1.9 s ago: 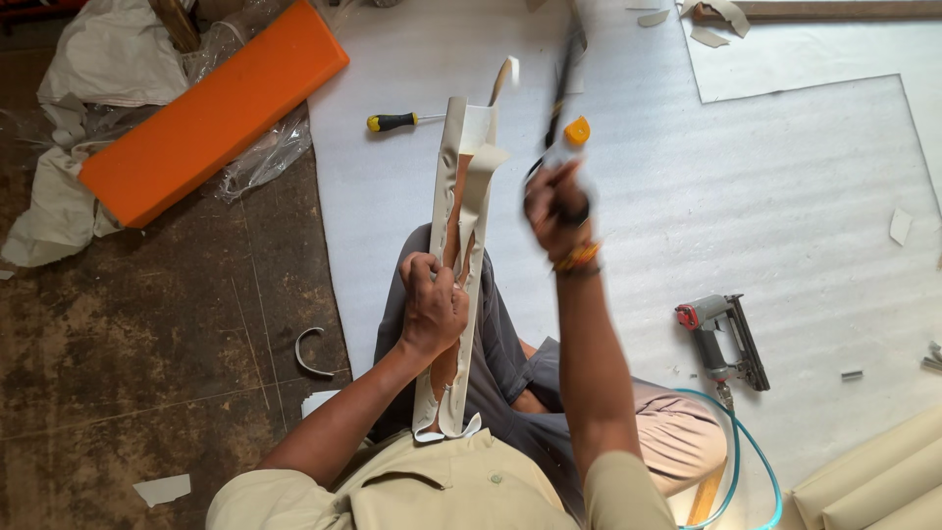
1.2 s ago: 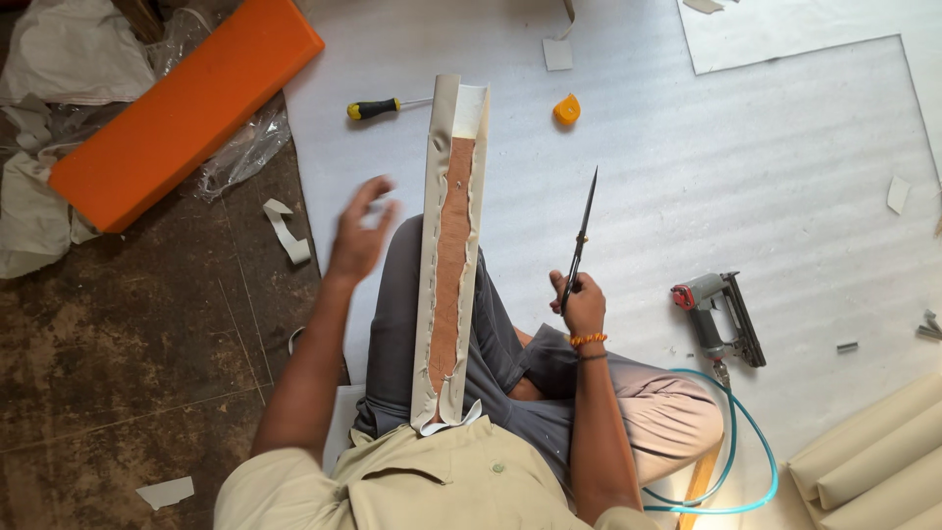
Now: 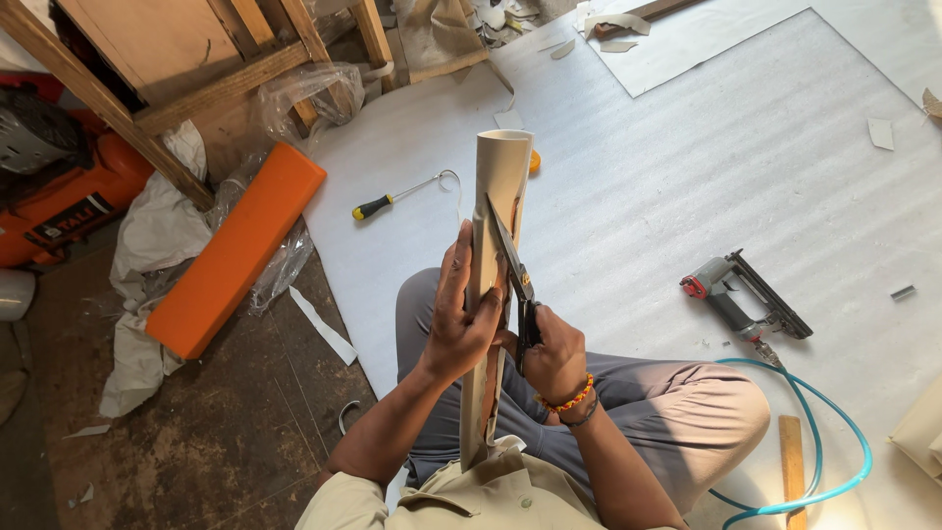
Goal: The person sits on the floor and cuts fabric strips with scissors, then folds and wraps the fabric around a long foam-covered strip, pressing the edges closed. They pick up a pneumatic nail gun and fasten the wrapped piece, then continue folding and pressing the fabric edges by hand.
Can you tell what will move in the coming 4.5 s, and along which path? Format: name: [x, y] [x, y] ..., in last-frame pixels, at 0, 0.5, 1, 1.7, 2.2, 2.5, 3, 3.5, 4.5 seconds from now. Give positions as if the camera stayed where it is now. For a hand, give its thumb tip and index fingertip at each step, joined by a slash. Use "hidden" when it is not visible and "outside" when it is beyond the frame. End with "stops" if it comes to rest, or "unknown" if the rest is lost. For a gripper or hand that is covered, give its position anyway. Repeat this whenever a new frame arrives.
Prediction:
long strip wrapped in cream fabric: [490, 294] [502, 307] [503, 312] [500, 316] [488, 317] [474, 309] [438, 319] [441, 313] [423, 304]
black-handled scissors: [520, 280] [522, 281] [538, 280] [549, 265] [611, 248] [566, 308] [537, 325] [467, 348] [437, 327]
left hand: [489, 292]/[466, 223] [511, 307]/[492, 242] [517, 316]/[505, 255] [516, 312]/[509, 254] [501, 312]/[490, 256] [461, 307]/[447, 236] [423, 302]/[426, 256] [435, 277]/[434, 235] [423, 286]/[406, 237]
right hand: [493, 335]/[530, 325] [489, 359]/[525, 321] [507, 367]/[517, 348] [510, 362]/[533, 332] [561, 324]/[568, 316] [580, 419]/[537, 379] [534, 414]/[514, 386] [529, 444]/[476, 429] [498, 388]/[457, 411]

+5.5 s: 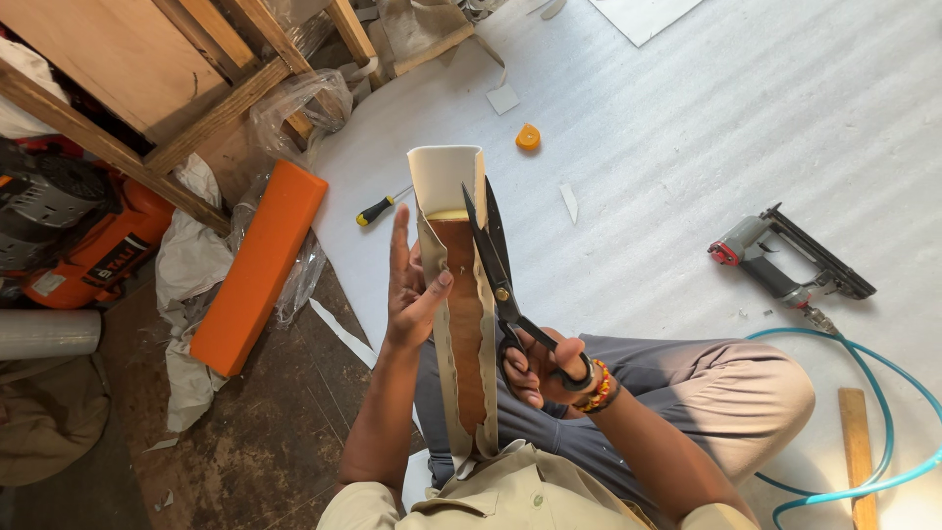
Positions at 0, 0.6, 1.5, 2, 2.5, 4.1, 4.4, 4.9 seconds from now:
long strip wrapped in cream fabric: [461, 302] [463, 303] [461, 303] [473, 293] [391, 251] [472, 308] [520, 318] [534, 307]
black-handled scissors: [502, 294] [501, 282] [616, 259] [616, 253] [616, 268] stops
left hand: [449, 275]/[402, 211] [450, 270]/[403, 210] [436, 285]/[441, 246] [464, 317]/[498, 276] [408, 281]/[434, 253] [446, 286]/[489, 270] [513, 305]/[544, 312] [515, 304]/[553, 322]
right hand: [585, 343]/[524, 362] [558, 342]/[529, 358] [583, 285]/[618, 287] [607, 284]/[617, 279] outside unknown

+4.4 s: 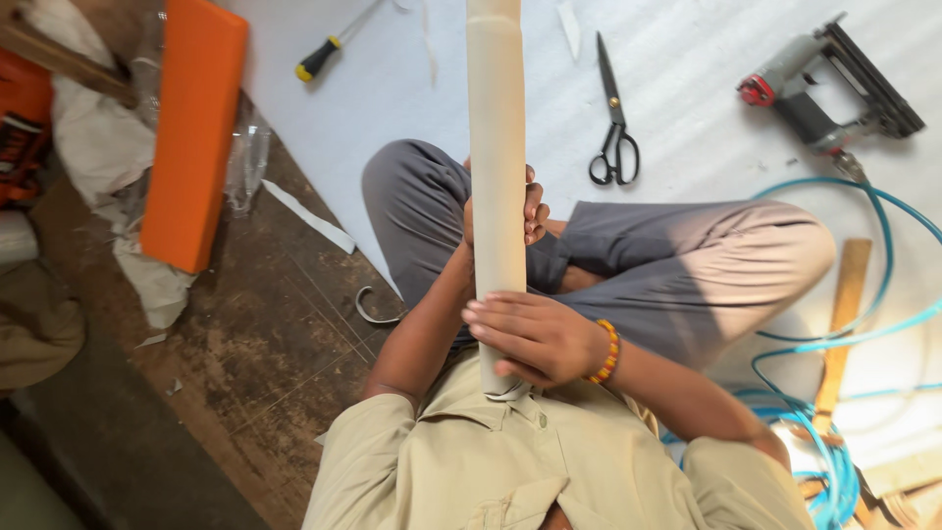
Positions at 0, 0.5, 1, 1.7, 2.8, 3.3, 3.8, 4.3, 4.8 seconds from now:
long strip wrapped in cream fabric: [499, 191] [514, 179] [524, 198] [533, 191] [508, 217] [508, 241] [523, 210] [550, 202] [520, 67]
left hand: [490, 175]/[527, 182] [492, 174]/[538, 193] [521, 213]/[555, 216] [538, 194]/[570, 197] [507, 186]/[537, 190] [504, 196]/[537, 194] [496, 138]/[524, 134] [496, 143]/[511, 112] [529, 116]/[521, 70]
right hand: [498, 368]/[481, 325] [486, 245]/[462, 205] outside [527, 274]/[488, 254] [531, 282]/[489, 262] [539, 396]/[499, 396] [599, 271]/[562, 251] [574, 296]/[569, 251] [651, 117]/[623, 121]

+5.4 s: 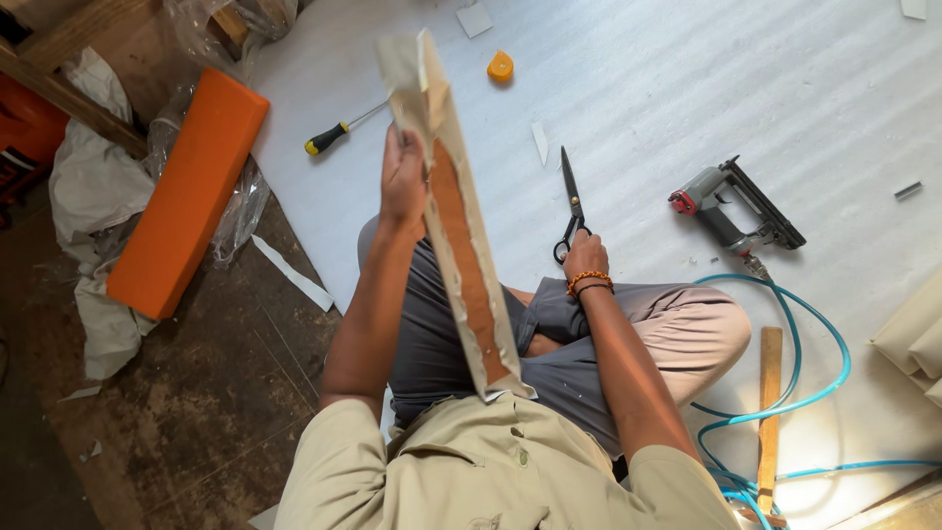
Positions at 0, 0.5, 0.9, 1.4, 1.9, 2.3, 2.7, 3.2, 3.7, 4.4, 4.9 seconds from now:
long strip wrapped in cream fabric: [453, 221] [415, 290] [421, 295] [406, 293] [405, 290] [416, 294] [421, 300] [422, 303] [426, 301] [414, 294] [427, 300]
black-handled scissors: [574, 209] [569, 214] [547, 250] [482, 332] [452, 327] [447, 288] [429, 278] [428, 287] [397, 272] [407, 273] [421, 265]
left hand: [410, 129]/[421, 110] [328, 224]/[321, 206] [361, 249]/[333, 229] [348, 261]/[346, 254] [340, 252]/[348, 249] [327, 247]/[342, 248] [335, 250]/[343, 251] [336, 253]/[332, 255] [335, 241]/[327, 243] [304, 235]/[300, 233] [313, 223]/[314, 226]
right hand: [557, 245]/[577, 231] [552, 223]/[551, 229] [552, 310]/[544, 305] [489, 396]/[514, 367] [481, 379]/[495, 378] [470, 351]/[504, 316] [454, 333]/[490, 296] [453, 338]/[484, 312] [419, 334]/[452, 301] [438, 317]/[459, 298] [449, 320]/[473, 279]

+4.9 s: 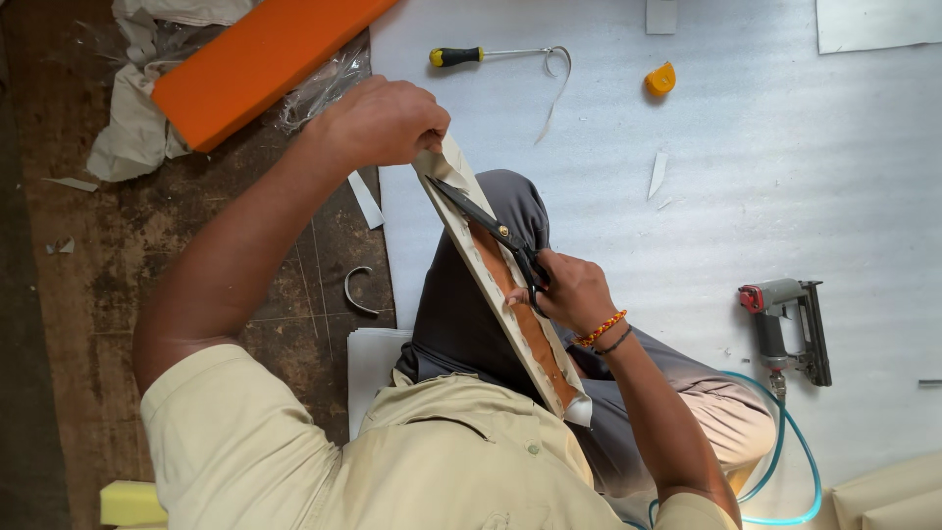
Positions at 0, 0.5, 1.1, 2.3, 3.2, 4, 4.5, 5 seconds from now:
long strip wrapped in cream fabric: [497, 272] [492, 268] [491, 268] [473, 264] [468, 263] [458, 254] [471, 275] [480, 271]
black-handled scissors: [500, 233] [495, 225] [464, 204] [468, 224] [440, 245] [452, 227] [460, 195] [466, 180]
short pointed cream fabric scrap: [440, 159] [445, 165] [447, 154] [421, 16] [279, 142] stops
left hand: [428, 141]/[427, 144] [416, 141]/[422, 148] [416, 136]/[412, 146] [376, 27]/[375, 19] [411, 155]/[421, 152] [395, 161]/[410, 151] [399, 165]/[408, 152] [411, 160]/[414, 148]
right hand: [506, 301]/[545, 273] [505, 288]/[541, 273] [462, 282]/[512, 259] [456, 266]/[497, 267] [468, 283]/[441, 313] [479, 272]/[470, 296] [492, 236]/[500, 264] [495, 221]/[503, 234]

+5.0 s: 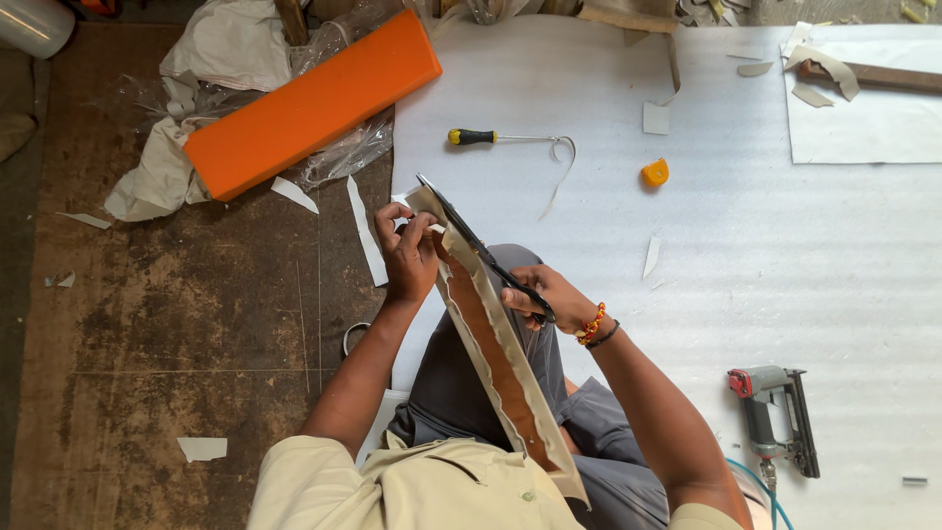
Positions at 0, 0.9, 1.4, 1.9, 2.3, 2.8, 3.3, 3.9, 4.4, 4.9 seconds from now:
long strip wrapped in cream fabric: [486, 339] [491, 341] [502, 345] [552, 319] [618, 330] outside [570, 511] outside outside [534, 502]
black-handled scissors: [483, 253] [655, 325] [656, 335] [683, 391] [683, 391] [683, 391] [683, 391] [658, 358] outside [722, 518]
left hand: [428, 227]/[433, 217] [452, 234]/[464, 218] [424, 226]/[452, 198] [392, 241]/[416, 188] [465, 266]/[477, 230] [575, 448]/[597, 433] [543, 486]/[584, 427] [389, 482]/[414, 389] outside/[404, 474] [531, 502]/[561, 433]
right hand: [506, 293]/[510, 304] [608, 337]/[641, 350] [591, 347]/[606, 343] [665, 404]/[664, 378] [679, 417]/[674, 403] outside [641, 350]/[675, 311] [607, 370]/[626, 339] outside [673, 512]/[698, 506]

